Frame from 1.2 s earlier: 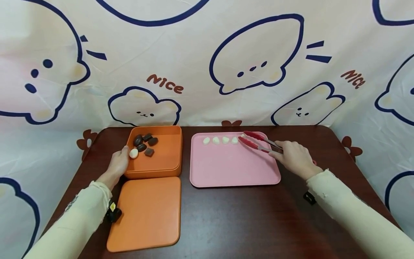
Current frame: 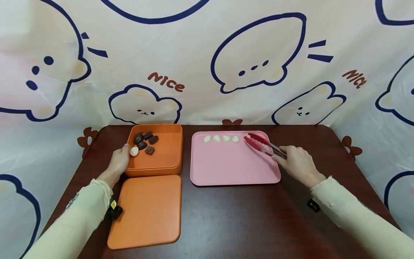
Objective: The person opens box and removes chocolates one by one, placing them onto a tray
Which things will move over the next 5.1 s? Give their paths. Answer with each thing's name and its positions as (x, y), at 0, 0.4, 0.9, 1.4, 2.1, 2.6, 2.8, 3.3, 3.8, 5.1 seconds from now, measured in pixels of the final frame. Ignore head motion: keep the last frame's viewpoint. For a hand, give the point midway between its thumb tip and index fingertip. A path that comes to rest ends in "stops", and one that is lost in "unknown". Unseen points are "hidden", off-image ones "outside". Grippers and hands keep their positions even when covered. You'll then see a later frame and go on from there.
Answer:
red-tipped metal tongs: (268, 147) (265, 148) (261, 145) (246, 145) (221, 147) (204, 150) (195, 151) (177, 153) (163, 156) (153, 151)
right hand: (271, 155) (269, 156) (263, 153) (249, 153) (224, 153) (208, 158) (201, 161) (184, 162) (168, 161) (158, 154)

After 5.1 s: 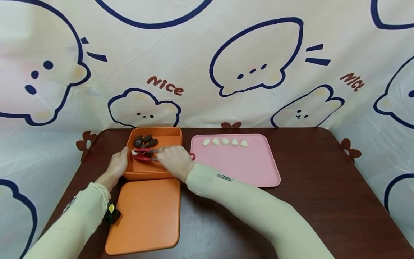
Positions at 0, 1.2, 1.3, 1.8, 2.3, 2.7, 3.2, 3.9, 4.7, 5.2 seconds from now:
red-tipped metal tongs: (152, 155) (168, 155) (171, 153) (183, 155) (203, 157) (221, 158) (240, 158) (262, 155) (272, 157) (275, 152)
white oval chocolate: (135, 153) (144, 148) (148, 145) (158, 144) (177, 145) (195, 142) (216, 143) (240, 137) (250, 143) (257, 151)
right hand: (157, 157) (177, 162) (180, 162) (192, 164) (210, 166) (226, 166) (245, 166) (266, 162) (274, 164) (277, 162)

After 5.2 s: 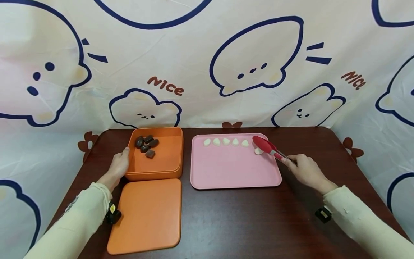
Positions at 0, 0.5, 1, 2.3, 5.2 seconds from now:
red-tipped metal tongs: (276, 152) (275, 156) (277, 155) (268, 149) (168, 159)
white oval chocolate: (258, 151) (258, 151) (256, 146) hidden (255, 143)
right hand: (278, 162) (285, 163) (284, 165) (273, 158) (176, 164)

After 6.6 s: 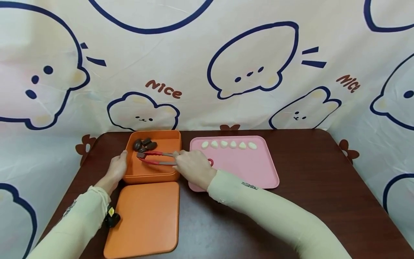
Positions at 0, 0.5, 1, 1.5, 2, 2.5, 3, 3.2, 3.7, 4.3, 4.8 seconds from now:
red-tipped metal tongs: (164, 158) (171, 159) (203, 162) (222, 174) (228, 173) (228, 172) (229, 174) (229, 172) (229, 172) (220, 161) (204, 155)
square brown chocolate: (142, 155) (146, 153) (179, 152) (198, 164) (202, 168) (202, 168) (202, 171) stops
right hand: (171, 162) (182, 165) (213, 170) (230, 185) (234, 184) (234, 182) (235, 182) (236, 181) (237, 181) (228, 173) (210, 166)

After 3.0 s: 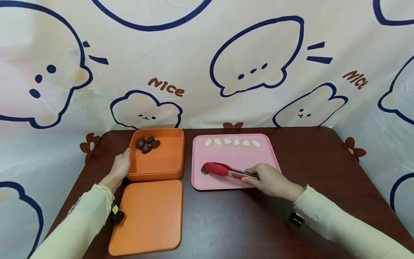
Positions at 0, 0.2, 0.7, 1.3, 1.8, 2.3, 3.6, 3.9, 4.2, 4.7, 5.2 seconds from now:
red-tipped metal tongs: (232, 173) (232, 171) (232, 171) (223, 159) (207, 153) (187, 152) (169, 146) (169, 145) (170, 144) (171, 145) (172, 147)
right hand: (238, 180) (239, 180) (240, 180) (231, 171) (213, 164) (196, 162) (177, 144) (176, 145) (177, 147) (178, 147) (180, 151)

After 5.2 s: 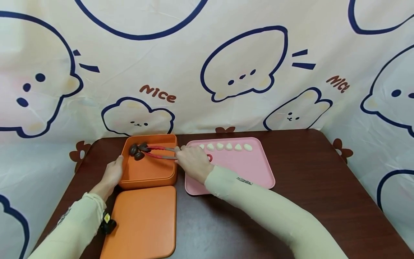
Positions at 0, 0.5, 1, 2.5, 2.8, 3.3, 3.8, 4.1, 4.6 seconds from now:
red-tipped metal tongs: (165, 153) (170, 154) (183, 160) (230, 175) (235, 179) (234, 182) (238, 177) (237, 175) (233, 168)
dark oval chocolate: (146, 149) (149, 149) (159, 153) (202, 162) (208, 168) (207, 172) stops
right hand: (173, 156) (180, 159) (194, 168) (237, 185) (241, 186) (240, 189) (244, 184) (244, 181) (238, 176)

